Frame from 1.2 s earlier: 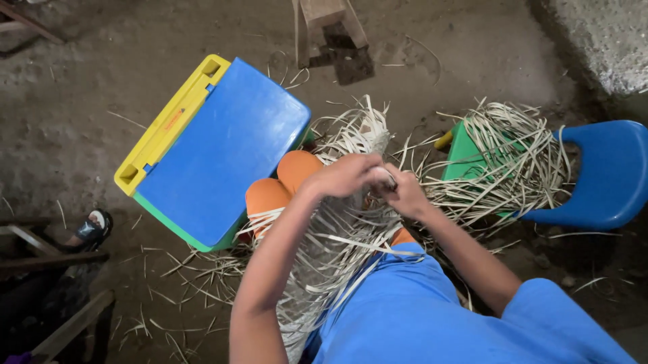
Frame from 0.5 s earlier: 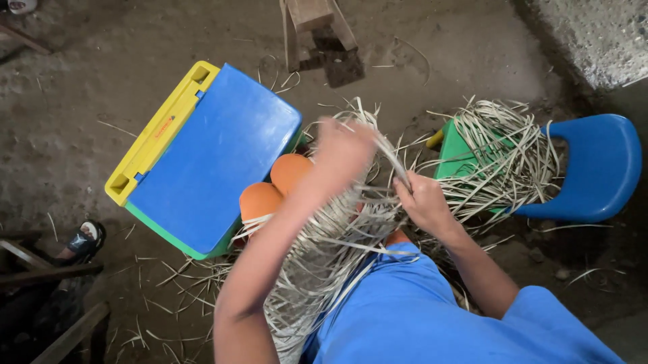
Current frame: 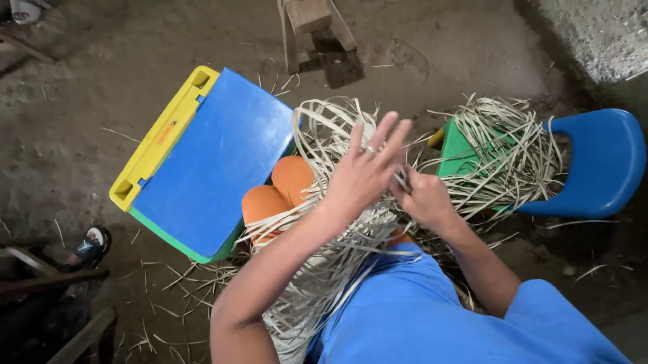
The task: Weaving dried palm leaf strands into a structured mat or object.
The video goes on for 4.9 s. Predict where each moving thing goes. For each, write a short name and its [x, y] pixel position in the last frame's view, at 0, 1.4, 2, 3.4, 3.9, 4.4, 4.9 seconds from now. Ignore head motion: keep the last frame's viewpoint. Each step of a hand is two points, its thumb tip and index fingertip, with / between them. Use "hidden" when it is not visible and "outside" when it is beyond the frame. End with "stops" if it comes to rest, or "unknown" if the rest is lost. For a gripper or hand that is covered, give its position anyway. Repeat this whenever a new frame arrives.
bunch of long dried palm strands: [367, 142] [355, 143] [320, 91] [328, 95] [183, 101] [393, 168] [330, 103]
left hand: [387, 164]/[405, 145] [348, 139]/[342, 140] [297, 101]/[304, 88] [293, 108]/[297, 97] [168, 84]/[169, 80] [381, 200]/[392, 182] [324, 120]/[324, 119]
right hand: [390, 188]/[403, 184] [382, 196]/[385, 160] [418, 206]/[426, 140] [406, 186]/[405, 197] [404, 193]/[404, 202] [403, 196]/[415, 210] [398, 197]/[398, 210]

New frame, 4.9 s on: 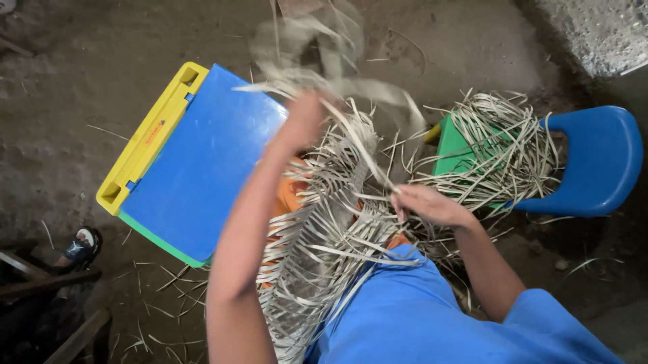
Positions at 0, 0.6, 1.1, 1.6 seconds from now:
bunch of long dried palm strands: [326, 101] [246, 101] [238, 106] [238, 106]
left hand: [320, 118]/[320, 117] [245, 78]/[228, 87] [343, 172]/[338, 174] [334, 174]/[335, 176]
right hand: [395, 197]/[395, 210] [382, 180]/[381, 178] [353, 198]/[354, 196] [358, 179]/[354, 173]

